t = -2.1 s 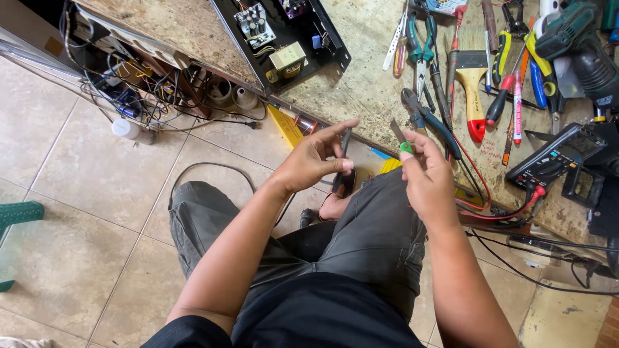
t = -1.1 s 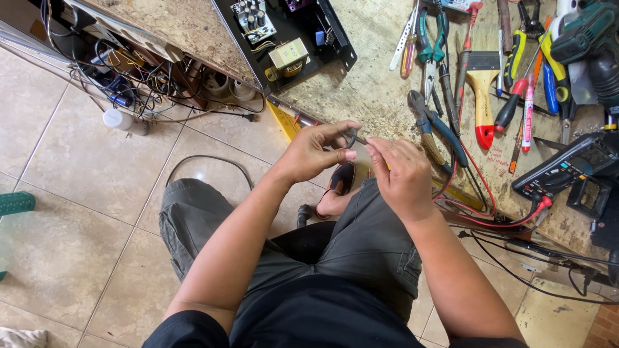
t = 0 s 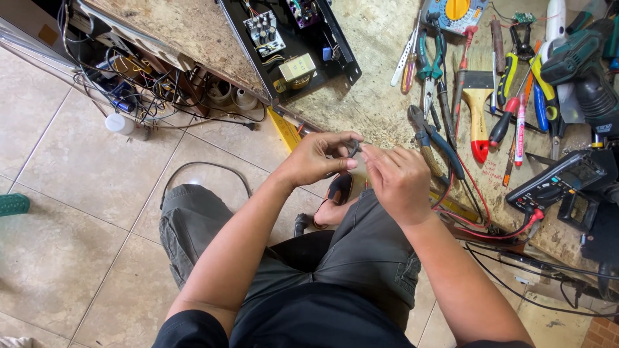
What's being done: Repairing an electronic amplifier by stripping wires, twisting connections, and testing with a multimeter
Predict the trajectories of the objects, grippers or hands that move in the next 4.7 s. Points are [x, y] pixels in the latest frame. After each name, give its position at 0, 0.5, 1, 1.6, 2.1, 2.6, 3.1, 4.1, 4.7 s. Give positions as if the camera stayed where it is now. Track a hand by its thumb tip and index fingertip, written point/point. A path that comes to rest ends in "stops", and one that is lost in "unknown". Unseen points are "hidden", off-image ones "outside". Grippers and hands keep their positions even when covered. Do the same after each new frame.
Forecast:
green utility knife: [368, 156] [370, 163] [385, 138] [389, 135] [389, 138] [383, 156] [360, 153] [365, 154] [387, 125]
black power cord: [351, 153] [349, 152] [349, 151] [343, 159] [343, 150] [344, 142] [343, 142] [344, 144] [351, 143]
left hand: [356, 166]/[361, 137] [355, 163]/[360, 138] [353, 166]/[359, 135] [346, 164]/[350, 156] [342, 156]/[342, 148] [343, 148]/[342, 144] [342, 148]/[343, 142] [346, 150]/[346, 144] [349, 144]/[353, 143]
right hand: [368, 155]/[363, 148] [361, 154]/[360, 148] [390, 144]/[385, 137] [362, 154]/[361, 156] [367, 150]/[383, 133] [382, 159]/[385, 151] [362, 156]/[361, 149] [365, 149]/[363, 145] [364, 141]/[364, 138]

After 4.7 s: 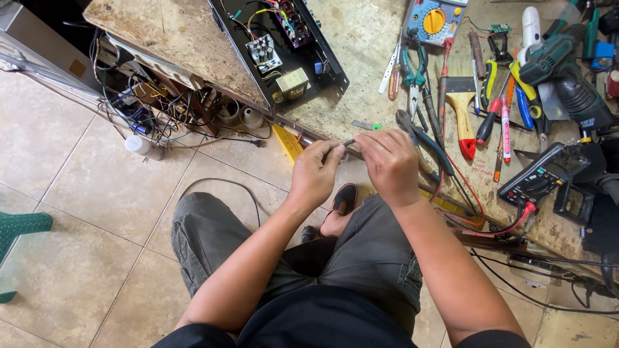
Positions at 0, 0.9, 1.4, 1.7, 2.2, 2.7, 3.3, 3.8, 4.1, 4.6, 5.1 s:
green utility knife: [374, 127] [378, 130] [377, 135] [373, 140] [348, 157] [339, 152] [339, 148] [336, 145] [361, 129] [381, 122] [381, 122]
black power cord: [343, 145] [337, 149] [332, 145] [332, 145] [333, 144] [333, 141] [333, 140] [332, 139] [332, 140] [332, 158] [334, 171]
left hand: [342, 146]/[345, 145] [338, 154]/[335, 144] [331, 148]/[331, 147] [332, 146]/[331, 146] [332, 144]/[331, 145] [331, 142]/[331, 145] [330, 142]/[328, 148] [327, 141]/[324, 156] [327, 145]/[329, 154] [330, 161]/[337, 157] [335, 176]/[338, 170]
right hand: [354, 142]/[355, 139] [385, 138]/[389, 124] [382, 141]/[382, 134] [379, 149]/[378, 140] [350, 163]/[345, 154] [344, 158]/[342, 148] [348, 158]/[344, 151] [345, 152]/[340, 144] [366, 141]/[361, 132] [340, 151]/[344, 141] [345, 160]/[335, 161]

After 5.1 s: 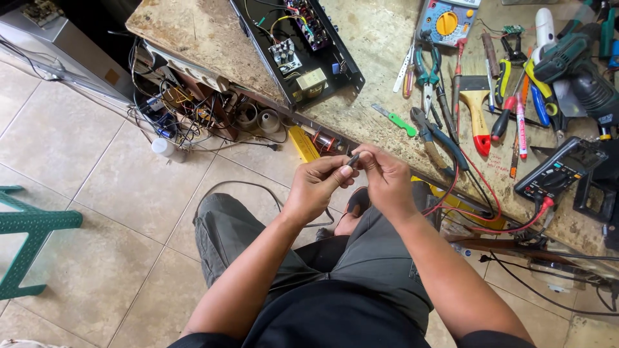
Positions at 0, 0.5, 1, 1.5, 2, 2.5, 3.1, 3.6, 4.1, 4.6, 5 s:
green utility knife: [396, 119] [396, 119] [396, 119] [396, 119] [396, 119] [396, 119] [383, 128] [384, 147] [356, 145] [351, 143] [347, 140]
black power cord: [350, 162] [352, 168] [357, 157] [362, 167] [366, 175] [359, 165] [339, 143] [341, 142] [343, 139] stops
left hand: [351, 168]/[354, 163] [348, 171]/[353, 165] [361, 162]/[358, 158] [363, 176]/[360, 164] [366, 180]/[364, 171] [355, 166]/[362, 161] [339, 142]/[340, 140] [343, 140]/[341, 141] [343, 137]/[344, 142] stops
right hand: [361, 151]/[351, 153] [363, 165]/[356, 155] [365, 161]/[365, 153] [375, 161]/[374, 157] [373, 171]/[372, 166] [370, 161]/[369, 157] [373, 149]/[385, 131] [385, 154]/[385, 144] [356, 146]/[355, 141] [355, 143]/[354, 139] [352, 139]/[351, 134]

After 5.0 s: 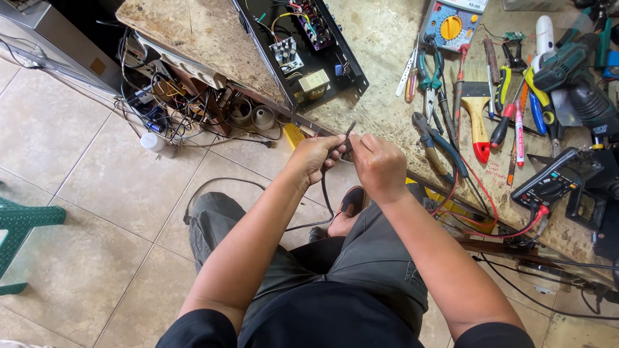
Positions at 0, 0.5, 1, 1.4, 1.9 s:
green utility knife: [350, 144] [402, 115] [411, 122] stops
black power cord: [344, 138] [345, 141] [350, 163] [354, 171] [359, 180]
left hand: [344, 136]/[342, 142] [344, 139]/[348, 144] [343, 163]/[355, 159] [350, 175]/[356, 167] [354, 180]/[368, 182]
right hand: [355, 142]/[353, 138] [389, 117]/[384, 107] [360, 160]/[354, 157] [364, 172]/[365, 165] [367, 176]/[362, 169]

